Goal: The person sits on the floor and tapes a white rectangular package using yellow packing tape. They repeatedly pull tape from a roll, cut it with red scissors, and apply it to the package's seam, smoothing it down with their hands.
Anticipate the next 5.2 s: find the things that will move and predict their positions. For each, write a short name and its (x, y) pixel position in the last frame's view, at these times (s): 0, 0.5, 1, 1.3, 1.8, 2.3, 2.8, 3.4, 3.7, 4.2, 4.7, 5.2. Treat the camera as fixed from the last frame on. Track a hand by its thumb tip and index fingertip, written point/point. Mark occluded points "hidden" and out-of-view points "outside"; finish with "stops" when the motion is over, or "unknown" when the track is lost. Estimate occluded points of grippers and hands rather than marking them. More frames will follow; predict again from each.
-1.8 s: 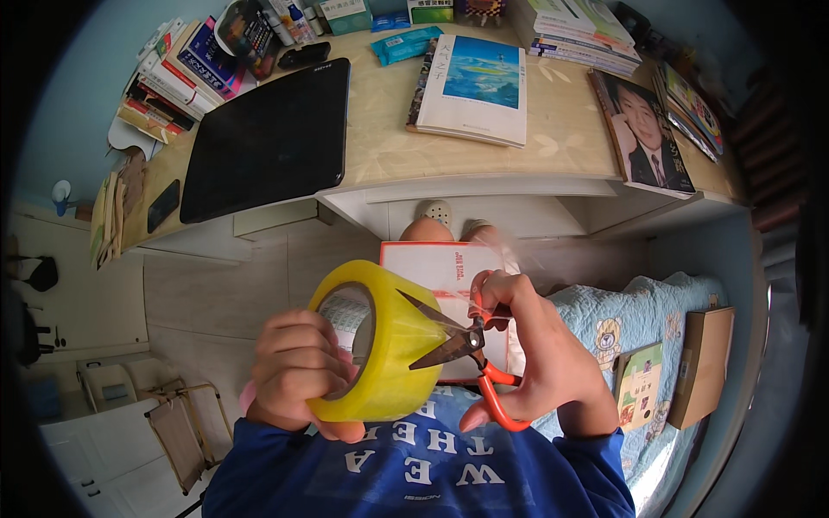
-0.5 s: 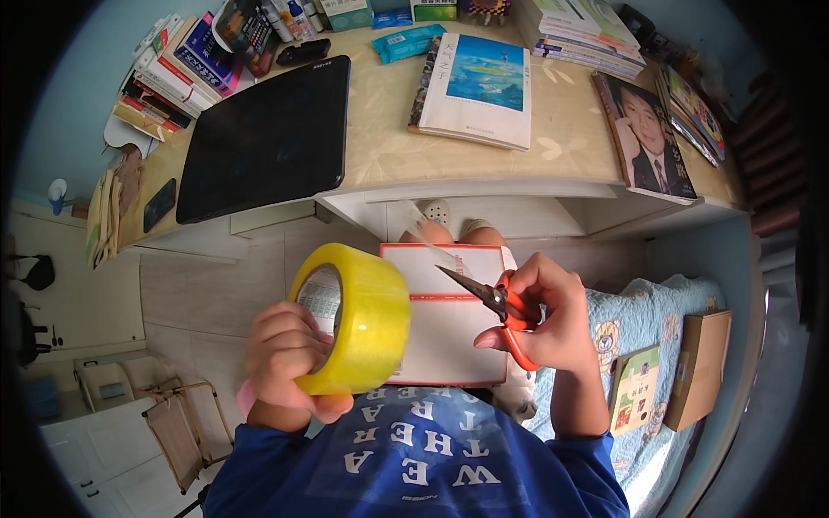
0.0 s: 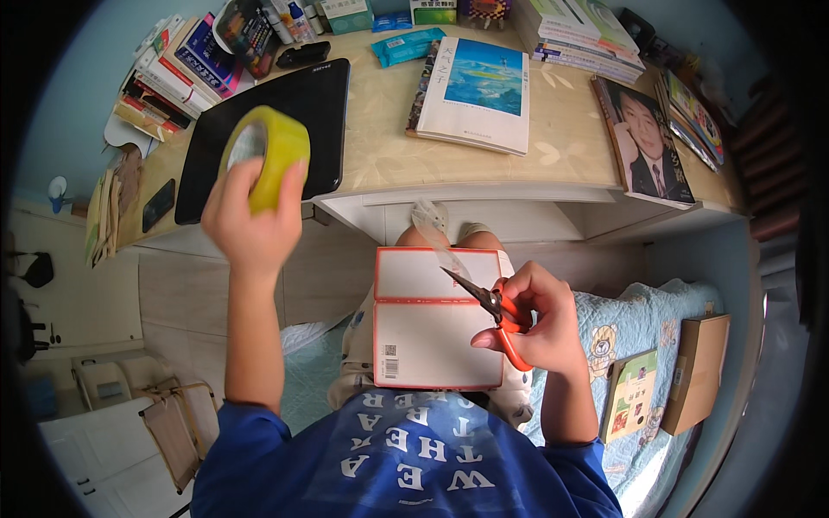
yellow packing tape roll: (267, 161) (272, 140) (272, 140) (272, 140) (272, 140) (272, 140) (272, 140) hidden hidden hidden hidden hidden
red-handled scissors: (494, 304) (476, 332) (463, 317) (480, 304) (567, 162) (563, 132) (555, 137) stops
cut strip of clear tape: (438, 238) (405, 243) (395, 270) (411, 241) (388, 237) (416, 271) (470, 374) (491, 373) (494, 374) (489, 365) (472, 358) (421, 321)
left hand: (300, 169)/(271, 173) (357, 236)/(356, 249) (374, 243)/(372, 254) (370, 222)/(375, 229) (372, 236)/(360, 228) (419, 305)/(400, 272) (457, 387)/(462, 367) (425, 365)/(417, 336) (384, 331)/(366, 315) (377, 316)/(375, 314) (375, 319)/(372, 307) (381, 317)/(382, 310)
right hand: (467, 348)/(507, 305) (453, 360)/(501, 324) (457, 341)/(492, 316) (472, 334)/(507, 307) (574, 188)/(582, 166) (569, 147)/(572, 131) (468, 362)/(474, 311) (503, 375)/(506, 361) (508, 373)/(513, 362) (500, 365)/(505, 350) (486, 360)/(492, 348) (443, 332)/(453, 322)

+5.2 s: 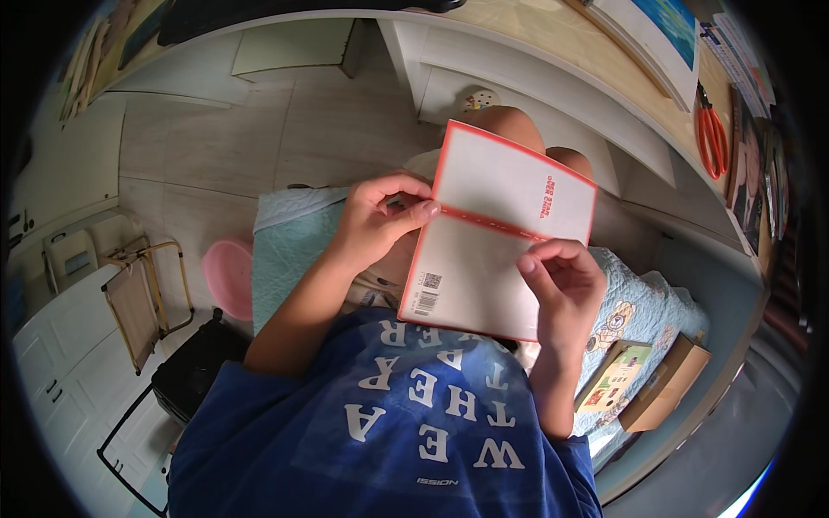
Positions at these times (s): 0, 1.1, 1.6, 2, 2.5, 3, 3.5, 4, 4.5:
cut strip of clear tape: (492, 236) (465, 226) (466, 225) (460, 221) (461, 221) (460, 219) (460, 217) (473, 229) (467, 226)
left hand: (432, 209)/(433, 199) (417, 229)/(425, 215) (424, 218)/(426, 214) (421, 213)/(425, 211) (421, 224)/(424, 217) (420, 217)/(425, 214) (419, 214)/(423, 214) (425, 236)/(423, 222) (425, 222)/(426, 218)
right hand: (519, 261)/(535, 252) (497, 248)/(519, 252) (495, 246)/(515, 254) (489, 242)/(509, 250) (490, 242)/(510, 250) (488, 239)/(506, 245) (490, 237)/(511, 245) (506, 243)/(524, 250) (502, 242)/(521, 247)

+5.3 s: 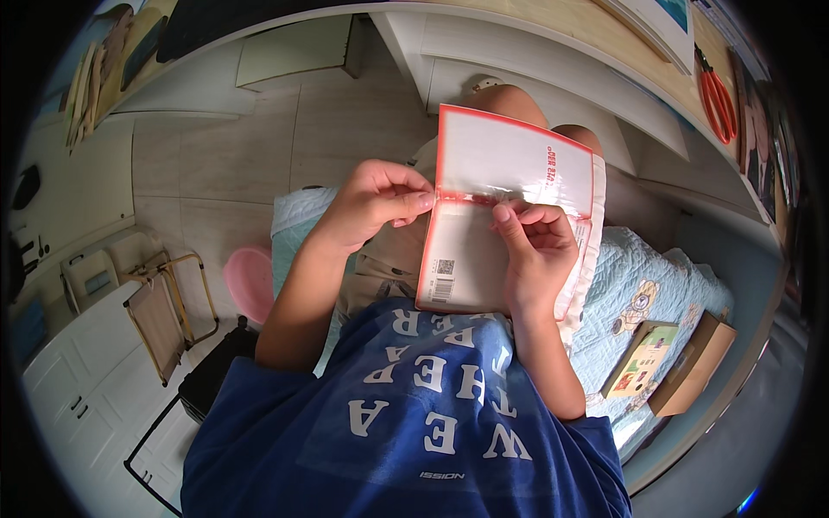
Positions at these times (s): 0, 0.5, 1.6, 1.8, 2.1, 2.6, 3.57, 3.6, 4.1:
left hand: (428, 201)/(431, 203) (427, 200)/(431, 203) (443, 217)/(433, 211) (442, 213)/(433, 210) (437, 206)/(434, 208) (446, 189)/(442, 198) (459, 207)/(460, 198) (462, 208)/(464, 199) (468, 206)/(469, 198)

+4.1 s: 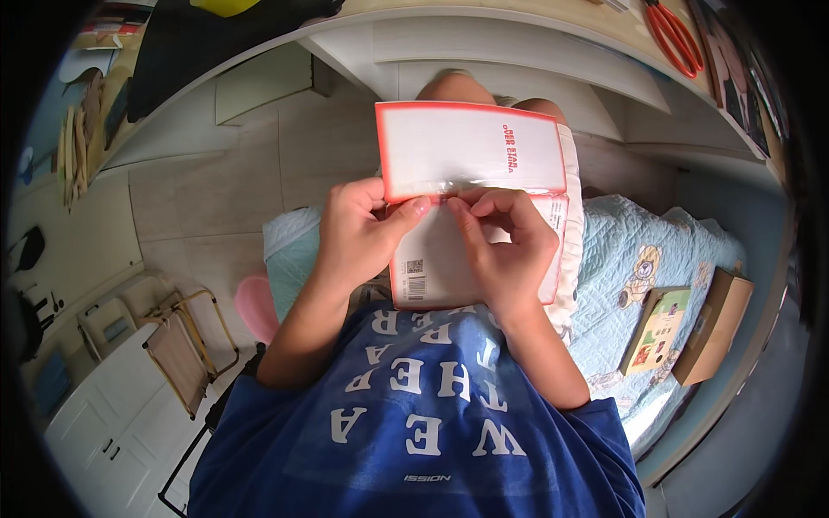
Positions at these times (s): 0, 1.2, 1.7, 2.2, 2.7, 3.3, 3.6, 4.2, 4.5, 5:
white book with red border: (473, 198) (477, 218) (481, 216) (478, 218) (480, 218) (482, 216) (483, 219) (481, 219) (475, 215) (482, 220)
cut strip of clear tape: (435, 194) (446, 220) (446, 218) (442, 220) (441, 220) (430, 214) (431, 217) (432, 218) (438, 215) (432, 221)
left hand: (423, 201)/(426, 193) (438, 226)/(439, 212) (428, 220)/(440, 212) (430, 229)/(442, 215) (424, 237)/(442, 219) (412, 236)/(423, 203) (412, 237)/(425, 207) (441, 234)/(447, 210) (418, 236)/(440, 206) (400, 219)/(418, 223)
right hand: (457, 204)/(474, 210) (494, 234)/(562, 180) (439, 244)/(494, 162) (463, 232)/(498, 175) (476, 228)/(496, 181) (593, 204)/(607, 186) (572, 197)/(590, 181) (469, 230)/(573, 165) (465, 227)/(534, 151) (509, 208)/(574, 174)

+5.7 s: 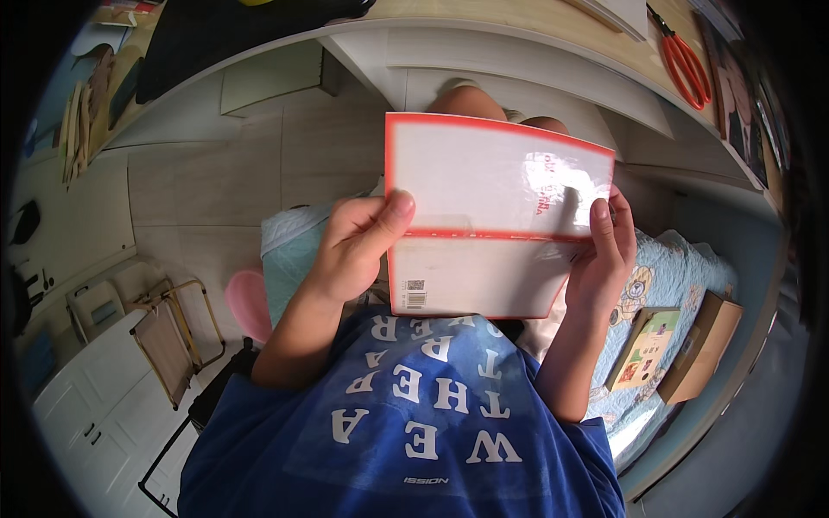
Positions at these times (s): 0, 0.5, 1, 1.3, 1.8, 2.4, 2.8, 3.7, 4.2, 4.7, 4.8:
yellow packing tape roll: (256, 1) (256, 1) (256, 1) (256, 1) (256, 1) (256, 1) (256, 1) (256, 1) (256, 1) outside outside
white book with red border: (494, 234) (494, 238) (494, 231) (496, 222) (486, 209) (480, 205) (486, 208) (489, 200) stops
cut strip of clear tape: (440, 229) (440, 228) (440, 220) (441, 215) (439, 202) hidden hidden hidden hidden hidden hidden
left hand: (419, 214)/(430, 217) (457, 228)/(451, 211) (463, 210)/(454, 194) (462, 221)/(453, 182) (397, 202)/(372, 172) (405, 193)/(397, 201) (407, 192)/(399, 208) (392, 188)/(397, 192) (389, 188)/(387, 187) outside outside
right hand: (600, 198)/(599, 182) (601, 203)/(603, 184) (595, 201)/(598, 183) (588, 192)/(591, 175) (571, 186)/(602, 174) (395, 273)/(422, 200) (419, 277)/(466, 202) (400, 287)/(447, 206) (436, 275)/(483, 196) (564, 173)/(586, 132) (581, 183)/(596, 155)

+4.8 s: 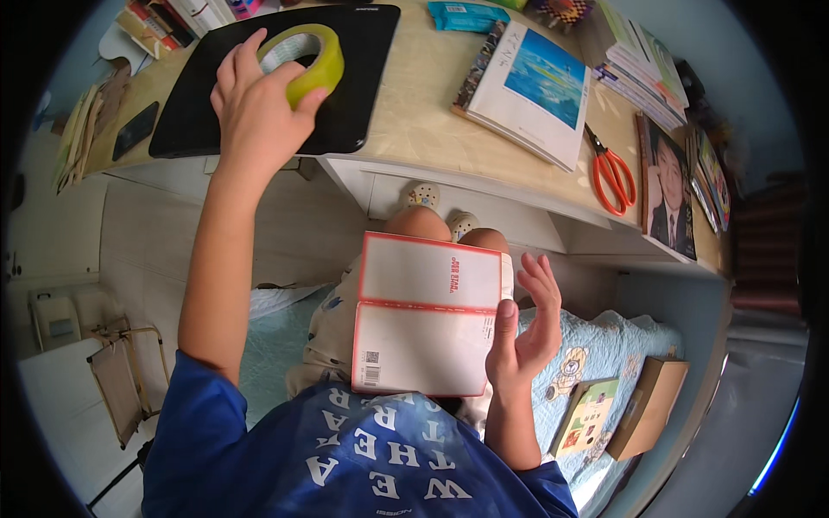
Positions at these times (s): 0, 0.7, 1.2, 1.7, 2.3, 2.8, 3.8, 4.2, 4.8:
yellow packing tape roll: (299, 66) (475, 351) (474, 369) (469, 364) (452, 338) (446, 344) (434, 346) (436, 356) (386, 370)
left hand: (315, 92)/(296, 69) (465, 400)/(473, 368) (468, 392)/(455, 386) (474, 394)/(463, 383) (460, 399)/(459, 363) (454, 402)/(456, 368) (468, 386)/(442, 356) (460, 395)/(426, 375) (407, 402)/(392, 378)
right hand: (505, 298)/(520, 275) (559, 301)/(496, 297) (560, 311)/(504, 336) (554, 352)/(506, 328) (484, 364)/(497, 341) (485, 360)/(497, 354) (492, 354)/(508, 350) (515, 344)/(543, 341) (489, 356)/(513, 355)

